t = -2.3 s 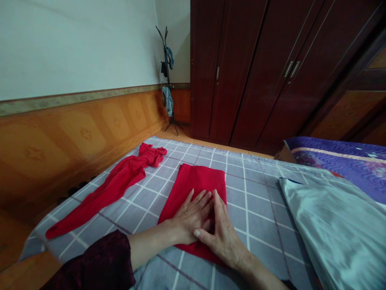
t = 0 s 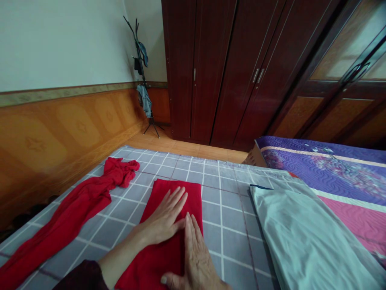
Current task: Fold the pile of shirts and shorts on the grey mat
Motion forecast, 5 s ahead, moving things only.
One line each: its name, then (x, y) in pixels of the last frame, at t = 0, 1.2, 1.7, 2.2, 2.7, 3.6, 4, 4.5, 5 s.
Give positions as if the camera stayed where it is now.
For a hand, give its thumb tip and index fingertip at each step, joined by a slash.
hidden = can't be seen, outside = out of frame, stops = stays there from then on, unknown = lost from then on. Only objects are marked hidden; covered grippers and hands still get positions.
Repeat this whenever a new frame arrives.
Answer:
folded plain red garment: (169, 230) (169, 230) (169, 230) (169, 230) (168, 228) (210, 255) (257, 275) (385, 286) (335, 272)
left hand: (184, 219)/(188, 196) outside/(188, 276) outside/(186, 280) unknown
right hand: (162, 286)/(187, 224) (174, 247)/(176, 215) (188, 197)/(197, 184) outside/(207, 268) outside outside outside outside outside

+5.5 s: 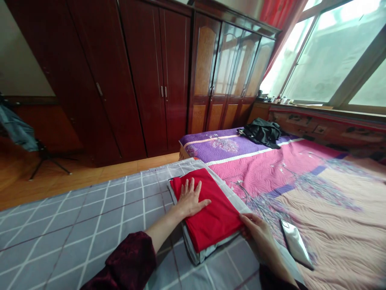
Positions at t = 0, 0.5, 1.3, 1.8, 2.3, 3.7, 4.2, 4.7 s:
left hand: (212, 204)/(201, 184) (216, 236)/(200, 201) (206, 200)/(193, 182) (145, 226)/(142, 200) outside outside outside outside/(84, 247)
right hand: (241, 215)/(241, 221) (197, 188)/(200, 177) (205, 191)/(201, 185) unknown

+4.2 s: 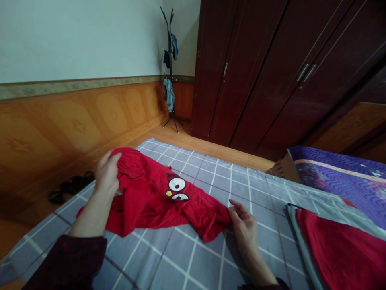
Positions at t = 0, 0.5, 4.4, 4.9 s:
red T-shirt with cartoon eyes: (157, 197) (154, 203) (194, 233) (195, 218)
left hand: (122, 154)/(122, 148) (203, 259)/(209, 211) (154, 202)/(157, 201) (174, 160)/(171, 161)
right hand: (228, 206)/(229, 201) (211, 219)/(209, 206) unknown

